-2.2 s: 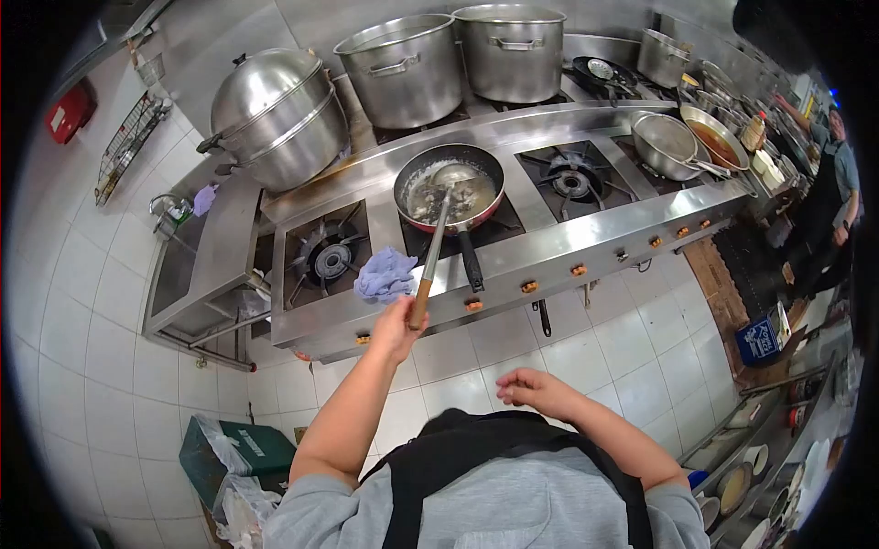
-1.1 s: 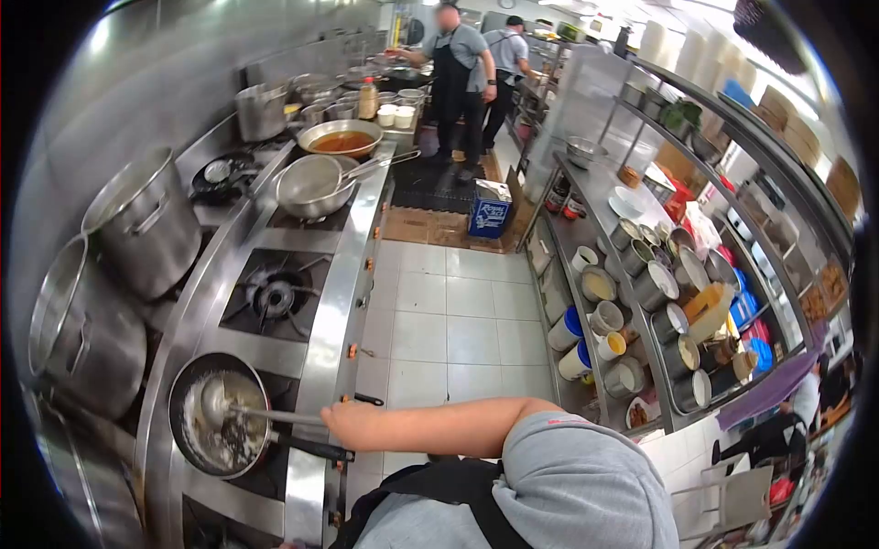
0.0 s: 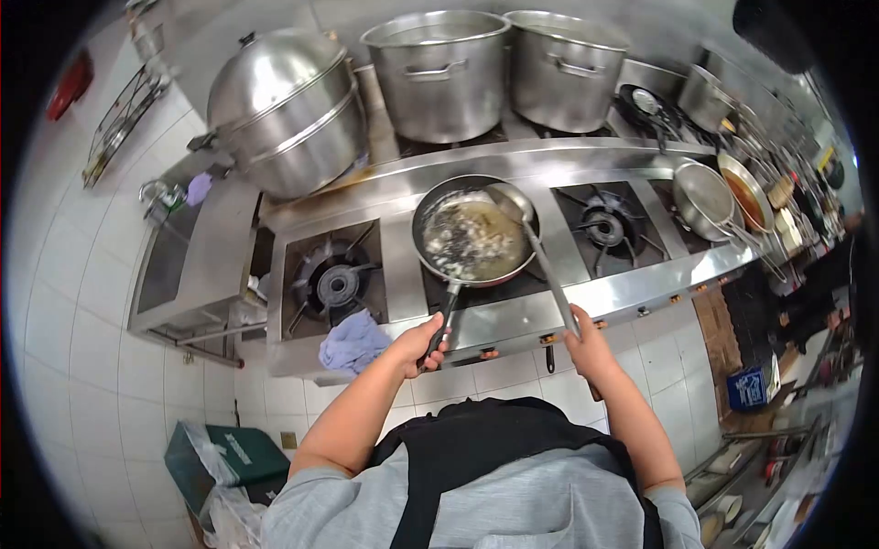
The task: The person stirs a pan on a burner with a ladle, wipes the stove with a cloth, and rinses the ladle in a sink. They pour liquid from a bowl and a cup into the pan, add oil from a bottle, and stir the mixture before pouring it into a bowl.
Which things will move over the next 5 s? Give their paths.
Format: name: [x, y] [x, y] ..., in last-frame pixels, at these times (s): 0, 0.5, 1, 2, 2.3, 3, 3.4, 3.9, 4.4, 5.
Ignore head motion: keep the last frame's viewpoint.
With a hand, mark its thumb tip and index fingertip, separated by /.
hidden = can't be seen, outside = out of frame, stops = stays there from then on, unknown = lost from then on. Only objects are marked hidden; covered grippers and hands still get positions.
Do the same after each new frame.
long steel ladle with wooden handle: [543, 261] [496, 278] [518, 262] [526, 274] [531, 267] [506, 264] [516, 280] [518, 292] [543, 263] [592, 220]
red frying pan with black handle: [475, 231] [460, 230] [456, 228] [456, 228] [456, 228] [470, 236] stops
crumpled lavender-blue cloth: [353, 343] [353, 343] [353, 343] [353, 343] [353, 343] [353, 343] [355, 340] [360, 340] [513, 319] [575, 257]
left hand: [439, 311]/[447, 330] [421, 308]/[432, 323] [428, 259]/[437, 226] [333, 523]/[371, 539] [395, 353]/[397, 320] [399, 321]/[400, 301] [377, 334]/[369, 329] [364, 374]/[370, 346] [520, 337]/[527, 315] [594, 254]/[580, 240]
right hand: [562, 331]/[571, 303] [536, 326]/[526, 319] [531, 349]/[543, 316] [541, 362]/[554, 330] [545, 339]/[561, 307] [515, 336]/[526, 308] [521, 363]/[540, 329] [520, 379]/[530, 352] [570, 344]/[564, 317] [632, 289]/[617, 266]

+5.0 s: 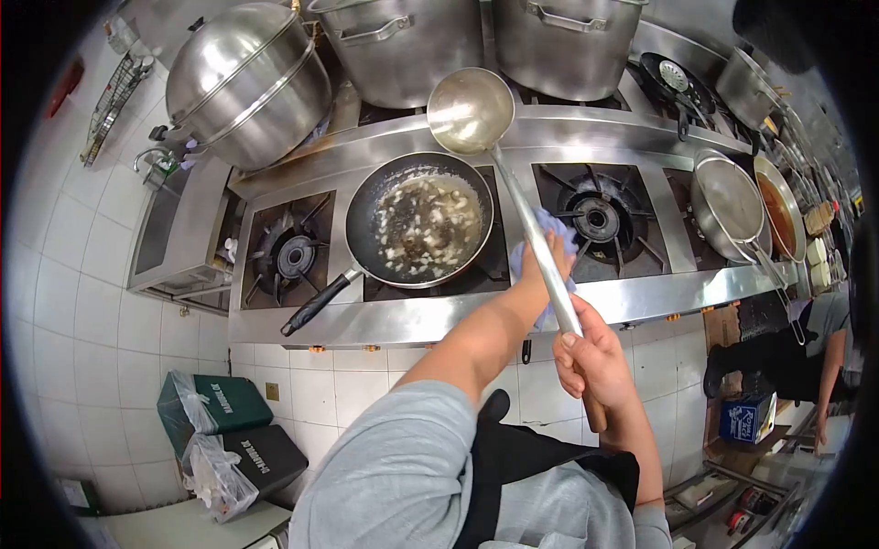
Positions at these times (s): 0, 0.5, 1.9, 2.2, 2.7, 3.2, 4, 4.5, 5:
long steel ladle with wooden handle: [529, 226] [475, 260] [171, 346] [161, 291] [129, 255] [132, 223] [134, 212] stops
crumpled lavender-blue cloth: [545, 254] [404, 331] [280, 324] stops
left hand: [568, 254]/[554, 233] [390, 348]/[406, 333] [191, 350]/[193, 347] [168, 303]/[166, 300] [135, 241]/[137, 240] [152, 175]/[155, 173] [164, 159]/[167, 158] stops
right hand: [565, 337]/[560, 295] [504, 379]/[509, 335] [174, 421]/[188, 398] [155, 363]/[169, 346] [126, 278]/[135, 272] [128, 234]/[134, 235] [129, 222]/[136, 223] stops

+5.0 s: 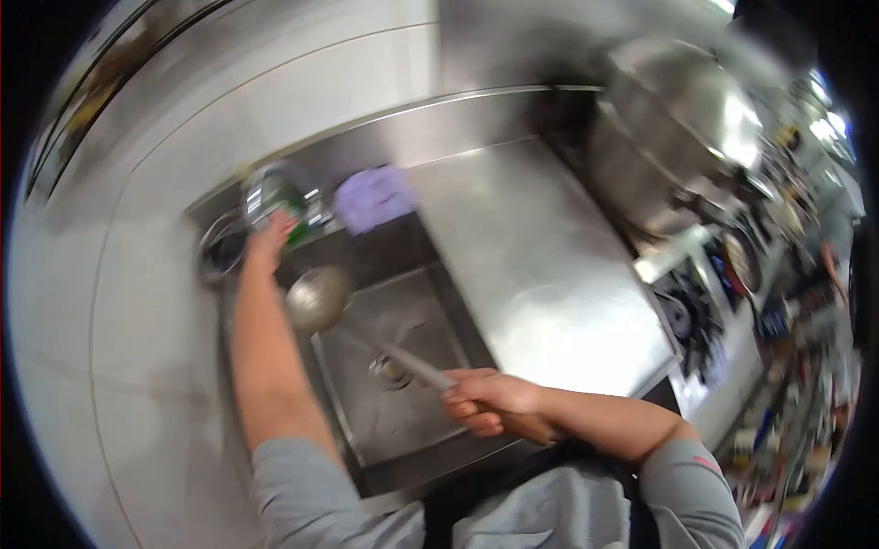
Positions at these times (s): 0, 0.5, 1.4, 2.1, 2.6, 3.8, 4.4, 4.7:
long steel ladle with wooden handle: [391, 351] [524, 381] [810, 361] [782, 296] [790, 291] [777, 286] stops
crumpled lavender-blue cloth: [713, 364] [713, 364] [713, 364] [713, 364] [713, 364] [731, 348] [711, 266] [690, 262]
left hand: [282, 205]/[287, 209] [248, 258]/[247, 262] [739, 441]/[738, 436] [738, 356]/[732, 362] [724, 328]/[723, 331] [730, 350]/[733, 339] [709, 266]/[706, 253] [683, 248]/[678, 245]
right hand: [451, 393]/[446, 395] [569, 416]/[555, 415] [807, 383]/[805, 385] [785, 337]/[785, 321] [798, 327]/[792, 314] [786, 317]/[780, 305] [789, 323]/[782, 314] [788, 322]/[782, 314]

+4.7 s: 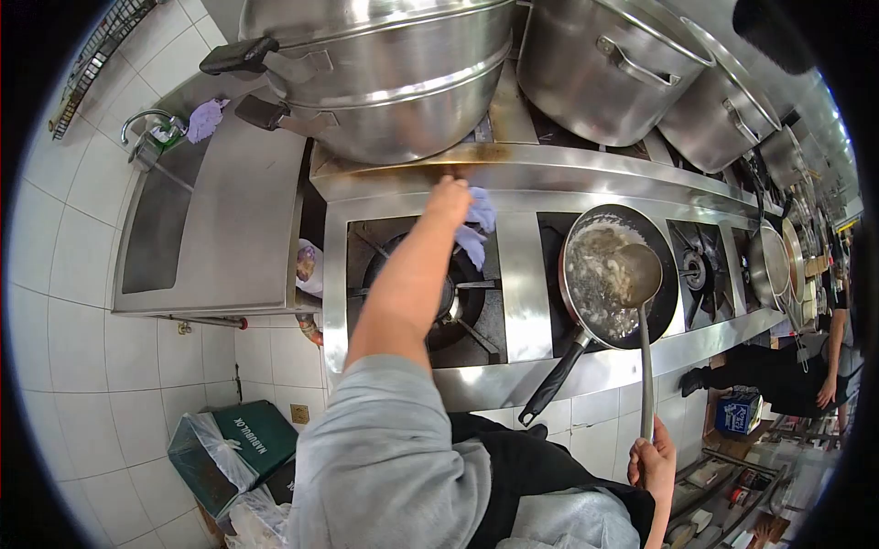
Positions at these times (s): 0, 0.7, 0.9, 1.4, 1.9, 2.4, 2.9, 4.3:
long steel ladle with wooden handle: [646, 350] [653, 357] [664, 357] [675, 371] [687, 398] [697, 380] [666, 384] [647, 399]
red frying pan with black handle: [618, 277] [618, 277] [618, 277] [618, 277] [630, 288] [643, 305] [651, 320] [628, 298]
crumpled lavender-blue cloth: [472, 222] [335, 244] [356, 273] [429, 404] [468, 421] [468, 421] [450, 416] [365, 417]
left hand: [467, 199]/[465, 194] [328, 232]/[325, 233] [345, 277]/[343, 275] [418, 409]/[422, 397] [538, 380]/[533, 370] [559, 373]/[551, 383] [462, 417]/[466, 393] [549, 389]/[542, 368]
right hand: [640, 439]/[645, 413] [651, 438]/[654, 408] [657, 435]/[664, 405] [672, 431]/[672, 402] [686, 459]/[680, 433] [676, 455]/[692, 423] [659, 445]/[659, 417] [671, 444]/[655, 431]

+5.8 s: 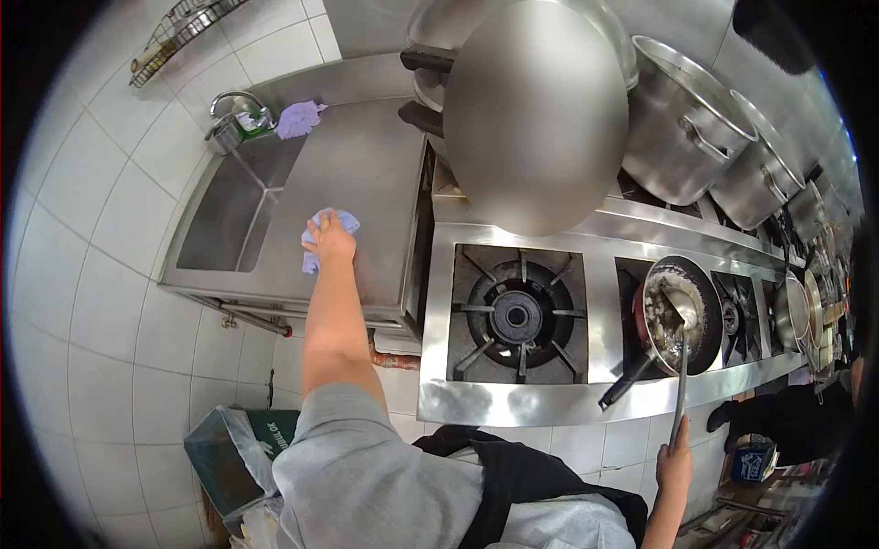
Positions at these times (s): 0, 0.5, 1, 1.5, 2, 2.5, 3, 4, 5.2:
long steel ladle with wooden handle: [683, 368] [680, 363] [677, 377] [702, 409] [702, 405] [701, 394] [713, 401] [702, 388] hidden
crumpled lavender-blue cloth: [330, 236] [382, 192] [372, 276] stops
left hand: [338, 229]/[330, 204] [387, 198]/[400, 177] [397, 292]/[413, 265] [629, 441]/[656, 414] [600, 404]/[583, 420] [596, 386]/[587, 391] [631, 383]/[621, 394] [694, 430]/[675, 435] [643, 510]/[638, 504]
right hand: [667, 449]/[690, 411] [665, 439]/[688, 399] [663, 438]/[686, 407] [683, 479]/[698, 452] [687, 467]/[703, 440] [698, 445]/[703, 426] [720, 444]/[717, 420] [694, 459]/[716, 433] outside

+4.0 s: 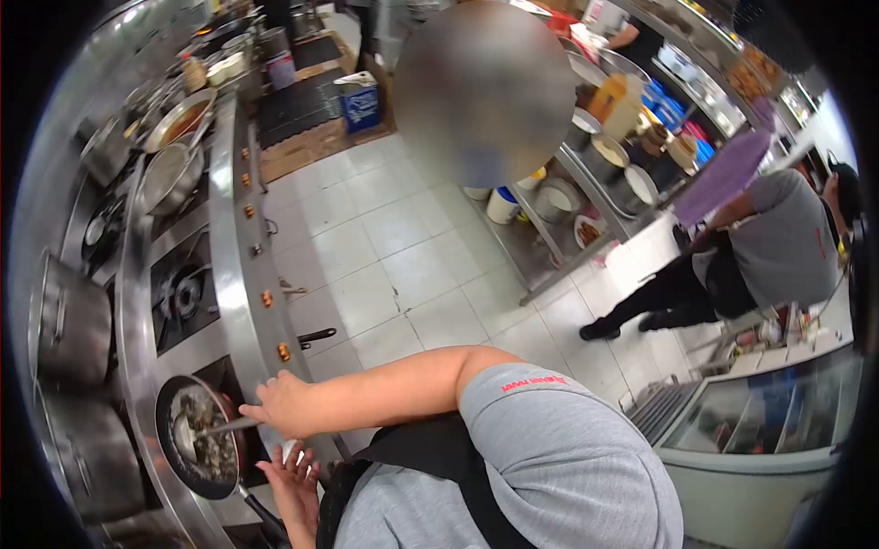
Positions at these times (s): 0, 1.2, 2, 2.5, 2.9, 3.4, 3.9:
long steel ladle with wooden handle: [227, 427] hidden [248, 419] [248, 419] [221, 433] [192, 445] [255, 527]
steel bowl of white liquid: [555, 202] [554, 198] [419, 370] outside outside outside outside
left hand: [259, 456]/[282, 440] [392, 365]/[389, 369] [402, 400]/[394, 402] outside outside outside outside
right hand: [286, 420]/[248, 401] [551, 212]/[545, 211] [443, 361]/[446, 367] [350, 503]/[331, 495] [276, 426]/[233, 412] [262, 437]/[240, 430] [292, 498]/[257, 507]

